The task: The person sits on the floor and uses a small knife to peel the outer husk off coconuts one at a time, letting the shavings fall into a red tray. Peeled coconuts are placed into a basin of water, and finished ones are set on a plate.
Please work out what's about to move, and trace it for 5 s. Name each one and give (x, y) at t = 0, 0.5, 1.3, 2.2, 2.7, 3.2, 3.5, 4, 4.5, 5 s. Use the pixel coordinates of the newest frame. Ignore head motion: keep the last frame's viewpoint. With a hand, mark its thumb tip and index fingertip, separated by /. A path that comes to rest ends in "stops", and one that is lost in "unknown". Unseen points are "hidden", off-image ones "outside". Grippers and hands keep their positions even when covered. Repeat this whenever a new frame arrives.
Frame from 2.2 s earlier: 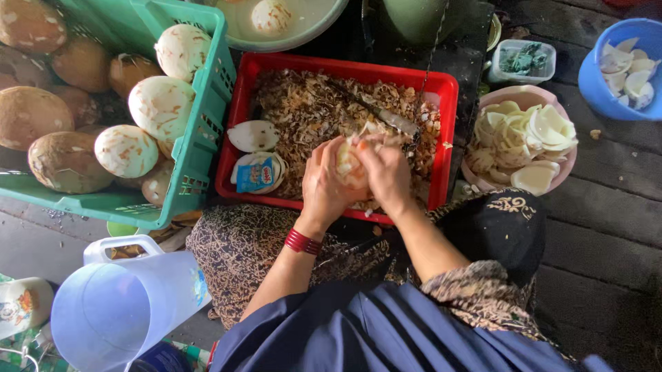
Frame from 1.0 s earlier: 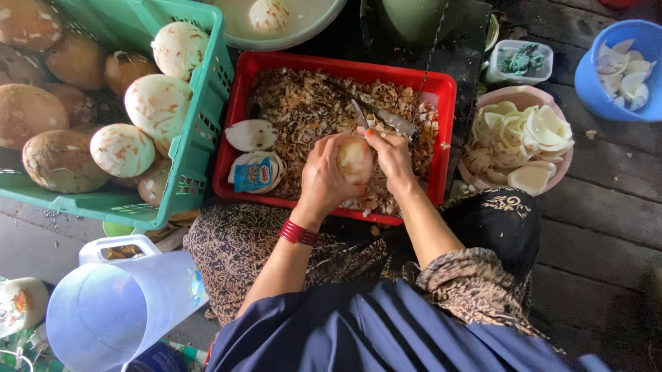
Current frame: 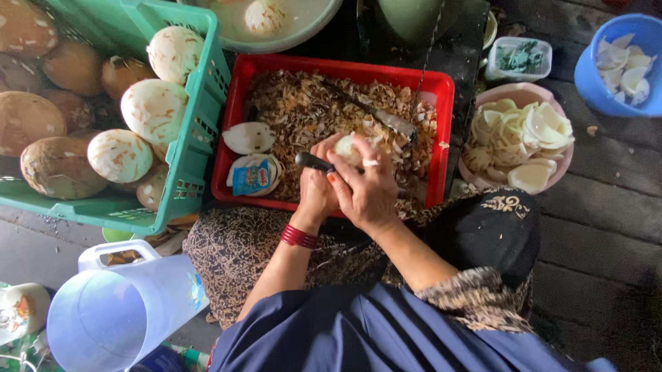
white peeled coconut: (350, 155) (348, 161) (353, 159) (347, 169) (347, 164) (349, 166) (343, 164) (344, 163) (316, 157) (339, 175)
small black-handled peeling knife: (319, 163) (338, 146) (368, 119) (374, 123) (361, 121) (376, 131) (365, 127) (368, 124) (370, 130) (356, 137)
left hand: (358, 166)/(341, 133) (366, 189)/(343, 137) (366, 187)/(341, 138) (358, 196)/(343, 138) (359, 178)/(336, 141) (349, 183)/(366, 155) (359, 187)/(328, 142) (361, 193)/(334, 142) (277, 158)/(306, 135) (323, 152)/(304, 150)
right hand: (339, 170)/(346, 159) (359, 135)/(353, 132) (368, 145)/(361, 142) (378, 134)/(371, 130) (361, 144)/(354, 140) (382, 138)/(370, 135) (373, 142)/(363, 137) (365, 140)/(356, 137) (374, 140)/(375, 143) (361, 157)/(352, 150)

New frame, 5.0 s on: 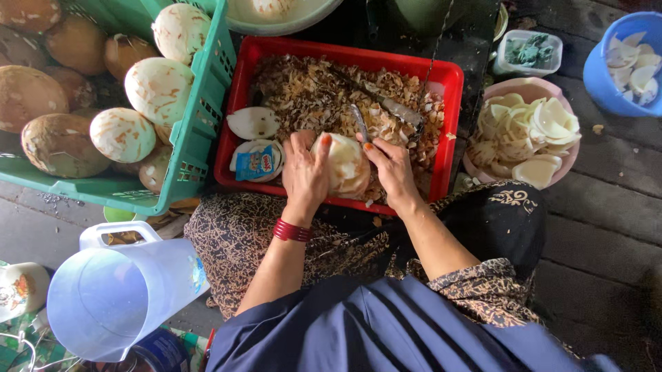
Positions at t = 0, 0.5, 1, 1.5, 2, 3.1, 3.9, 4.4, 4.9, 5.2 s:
white peeled coconut: (342, 164) (349, 147) (351, 151) (357, 156) (359, 153) (355, 153) (346, 146) (323, 139) (320, 138) (314, 132)
small black-handled peeling knife: (361, 126) (325, 149) (370, 122) (374, 116) (380, 120) (386, 114) (372, 112) (380, 135) (381, 147) (381, 147)
large long-bladed knife: (391, 104) (391, 104) (391, 104) (391, 104) (391, 104) (391, 104) (391, 104) (391, 104) (379, 97) (375, 89)
left hand: (327, 140)/(308, 138) (362, 157)/(341, 120) (368, 174)/(339, 119) (377, 184)/(347, 127) (376, 175)/(348, 128) (369, 171)/(357, 125) (369, 170)/(333, 116) (273, 133)/(320, 115) (274, 137)/(311, 117) (269, 131)/(307, 112)
right hand: (366, 146)/(357, 139) (350, 147)/(352, 140) (372, 132)/(363, 130) (378, 131)/(367, 126) (372, 137)/(365, 131) (383, 132)/(380, 131) (372, 128)/(362, 126) (387, 137)/(383, 150) (404, 111)/(400, 97) (406, 113)/(406, 109)

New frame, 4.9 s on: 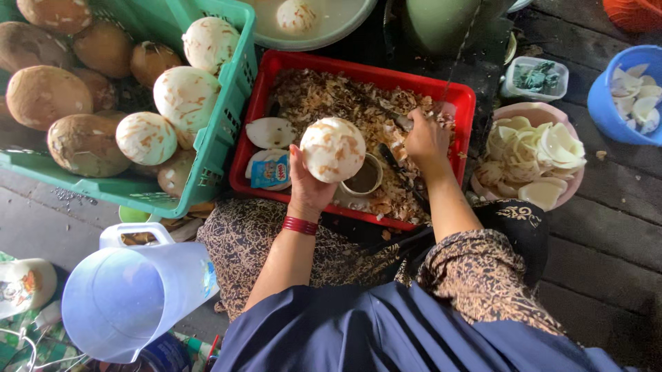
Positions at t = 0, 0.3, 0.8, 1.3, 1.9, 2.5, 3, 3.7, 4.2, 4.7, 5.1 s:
white peeled coconut: (333, 150) (328, 144) (313, 133) (321, 135) (328, 139) (327, 139) (336, 151) (341, 147) (363, 154) (374, 174) (370, 146)
large long-bladed knife: (391, 114) (388, 106) (365, 122) (351, 150) (346, 148) (341, 158) (354, 173) (390, 127) stops
left hand: (289, 147)/(325, 130) (285, 141)/(322, 124) (269, 142)/(309, 113) (289, 137)/(318, 119) (296, 134)/(320, 118) (283, 124)/(326, 116) (281, 130)/(319, 121) (306, 136)/(335, 125) (372, 171)/(348, 133) (326, 179)/(339, 153) (332, 148)/(332, 128)
right hand: (414, 128)/(410, 114) (416, 130)/(417, 126) (376, 182)/(379, 172) (367, 192)/(366, 182) (360, 187)/(364, 177) (362, 194)/(365, 182) (364, 189)/(367, 190) (363, 176)/(377, 121) (364, 171)/(369, 138) (437, 179)/(415, 147) (396, 157)/(390, 135)

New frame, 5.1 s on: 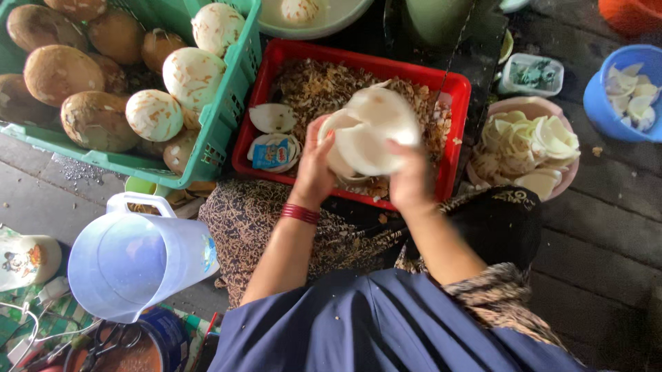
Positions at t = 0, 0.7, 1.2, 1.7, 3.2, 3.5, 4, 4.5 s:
white peeled coconut: (369, 134) (370, 149) (334, 13) (322, 30) (430, 111) (528, 142) (547, 138) (547, 138)
left hand: (332, 133)/(332, 115) (349, 168)/(352, 120) (308, 38)/(292, 2) (306, 27)/(307, 18) (416, 108)/(408, 101) (407, 137)/(403, 115) (331, 110)/(324, 92) (317, 102)/(311, 87)
right hand: (393, 141)/(388, 122) (393, 153)/(389, 118) (357, 21)/outside (335, 24)/outside (430, 119)/(448, 83) (520, 152)/(552, 123) (470, 173)/(468, 139) (481, 160)/(478, 140)

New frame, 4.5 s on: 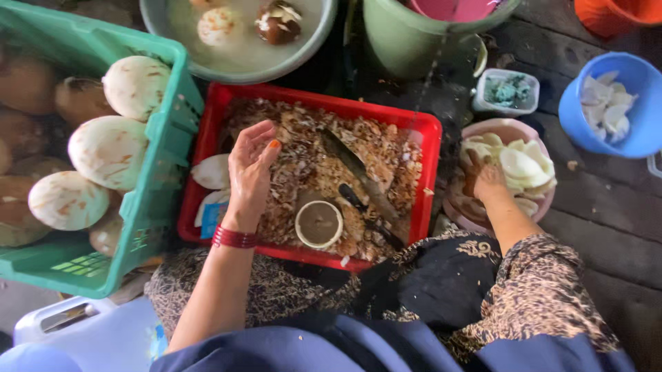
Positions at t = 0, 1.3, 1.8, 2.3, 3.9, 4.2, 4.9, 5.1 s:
dark brown coconut with white patches: (278, 23) (272, 36) (274, 37) (246, 41) stops
brown coconut with white flecks: outside outside outside outside outside (5, 92) (89, 147) (81, 148)
left hand: (276, 146)/(268, 127) (270, 141)/(261, 126) (284, 138)/(274, 123) (287, 139)/(278, 126) (292, 114)/(285, 102) (296, 122)/(289, 111) (270, 123)/(268, 111) (279, 125)/(276, 110)
right hand: (457, 179)/(454, 156) (281, 66)/(274, 16) outside (262, 7)/outside (59, 87)/(5, 63) unknown

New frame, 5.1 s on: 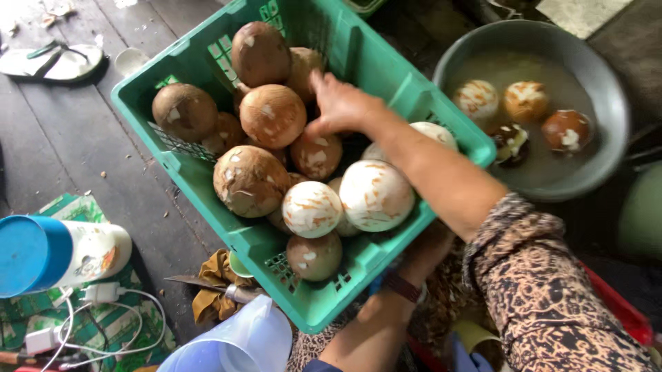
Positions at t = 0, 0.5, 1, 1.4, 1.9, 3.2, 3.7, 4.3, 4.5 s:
large tan coconut: (273, 116) (306, 69) (427, 113) (407, 113) (444, 111) (332, 61) (354, 120) stops
dull brown oval coconut: (261, 54) (261, 54) (261, 54) (261, 54) (272, 47) (278, 90) (527, 155) (520, 148) (517, 131)
left hand: (467, 221)/(462, 200) (474, 218)/(472, 196) (440, 248)/(439, 249) (244, 35)/(230, 46) (297, 76)/(258, 13) (254, 64)/(274, 63) (363, 91)/(350, 74) (325, 162)/(315, 122) (315, 169)/(309, 118)
right hand: (307, 146)/(304, 79) (327, 64)/(312, 50) (412, 130)/(452, 71) (397, 123)/(448, 79) (455, 130)/(491, 97) (370, 151)/(417, 82) (555, 151)/(564, 111) (492, 158)/(559, 139) (490, 153)/(530, 106)

